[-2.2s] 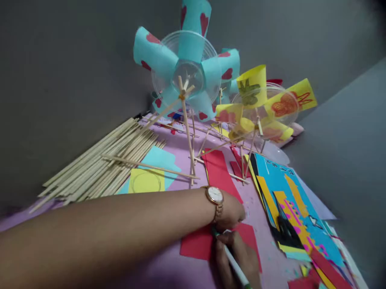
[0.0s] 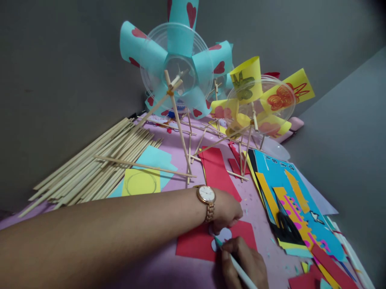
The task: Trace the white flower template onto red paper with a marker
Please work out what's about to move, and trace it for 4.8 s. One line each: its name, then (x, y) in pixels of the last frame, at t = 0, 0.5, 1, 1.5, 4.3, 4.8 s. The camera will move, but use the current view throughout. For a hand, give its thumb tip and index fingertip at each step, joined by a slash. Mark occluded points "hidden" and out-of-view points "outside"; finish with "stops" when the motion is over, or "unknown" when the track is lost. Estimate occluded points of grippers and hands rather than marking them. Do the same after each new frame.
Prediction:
white marker with green tip: (238, 268) (240, 269) (239, 269) (239, 272) (246, 278) (254, 280)
left hand: (227, 235)/(229, 230) (226, 235)/(228, 230) (226, 235)/(228, 230) (225, 233)/(229, 230) (216, 235)/(230, 232) (217, 239)/(230, 232)
right hand: (227, 250)/(224, 261) (228, 249)/(225, 261) (228, 251)/(224, 261) (227, 252)/(224, 264) (233, 258)/(231, 275) (236, 257)/(234, 273)

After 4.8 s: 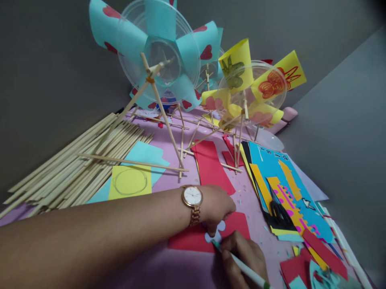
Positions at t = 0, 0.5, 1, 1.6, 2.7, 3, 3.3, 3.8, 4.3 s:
white marker with green tip: (245, 268) (252, 264) (261, 259) (261, 262) (240, 268) (240, 268) (240, 269) (245, 270) (250, 268)
right hand: (227, 248)/(226, 263) (228, 244)/(228, 259) (232, 241)/(234, 256) (230, 245)/(232, 261) (220, 243)/(218, 257) (220, 245)/(218, 261) (221, 248)/(220, 263) (225, 249)/(224, 266) (227, 246)/(226, 263)

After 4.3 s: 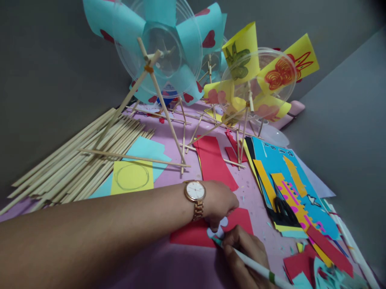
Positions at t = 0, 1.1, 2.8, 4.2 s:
white marker with green tip: (253, 264) hidden (279, 227) (262, 250)
white flower template: (217, 228) (217, 227) (190, 222) (186, 283)
left hand: (215, 228)/(226, 220) (214, 226)/(226, 219) (191, 225)/(177, 230) (185, 261)/(175, 270)

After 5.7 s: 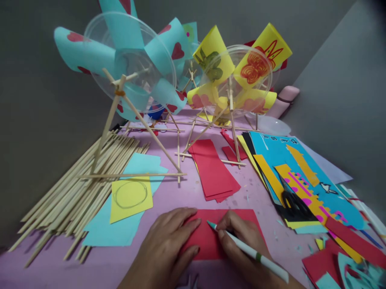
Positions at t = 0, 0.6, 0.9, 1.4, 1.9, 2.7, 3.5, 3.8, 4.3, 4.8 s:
white marker with green tip: (247, 250) (248, 252) (249, 251) (253, 247) (265, 233) (254, 244) (257, 243) (259, 243) (270, 246) (262, 251)
right hand: (222, 231)/(222, 239) (220, 236)/(223, 246) (223, 237)/(227, 247) (226, 237)/(229, 247) (236, 222)/(240, 235) (228, 238)/(229, 245) (231, 234)/(233, 243) (232, 235)/(235, 245) (238, 232)/(241, 246) (232, 237)/(237, 251)

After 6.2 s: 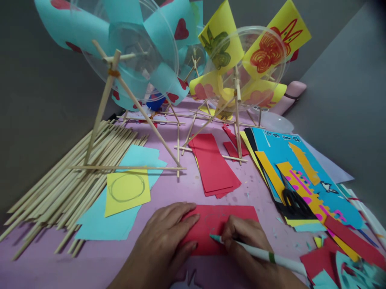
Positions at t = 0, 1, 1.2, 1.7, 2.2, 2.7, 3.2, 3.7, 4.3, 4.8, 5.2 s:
white marker with green tip: (258, 252) (296, 258) (289, 262) (285, 268) (288, 271) (284, 270) (285, 270) (286, 274) (284, 283) stops
left hand: (193, 239)/(201, 219) (191, 236)/(200, 215) (201, 242)/(213, 220) (209, 244)/(213, 216) (211, 246)/(214, 216) (212, 245)/(215, 216) (209, 243)/(213, 215) (207, 243)/(209, 214) stops
right hand: (229, 240)/(230, 252) (260, 231)/(261, 247) (256, 241)/(258, 254) (255, 241)/(256, 254) (258, 242)/(259, 256) (255, 243)/(254, 253) (255, 241)/(256, 255) (256, 244)/(256, 258) (252, 257)/(253, 267) (255, 260)/(252, 270) (254, 259)/(254, 272)

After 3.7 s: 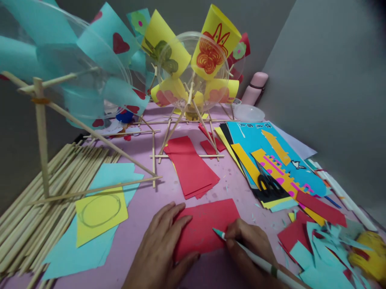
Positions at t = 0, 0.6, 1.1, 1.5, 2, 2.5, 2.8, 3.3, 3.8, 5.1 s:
white marker with green tip: (259, 260) (259, 269) (259, 270) (256, 270) (254, 268) (250, 268) (259, 262) (259, 257) (254, 259) (255, 256)
right hand: (232, 238)/(233, 252) (232, 251)/(232, 261) (234, 254)/(231, 265) (232, 253)/(231, 266) (227, 250)/(225, 261) (225, 251)/(222, 262) (230, 245)/(231, 256) (229, 239)/(232, 250) (227, 237)/(225, 248) (230, 236)/(230, 247)

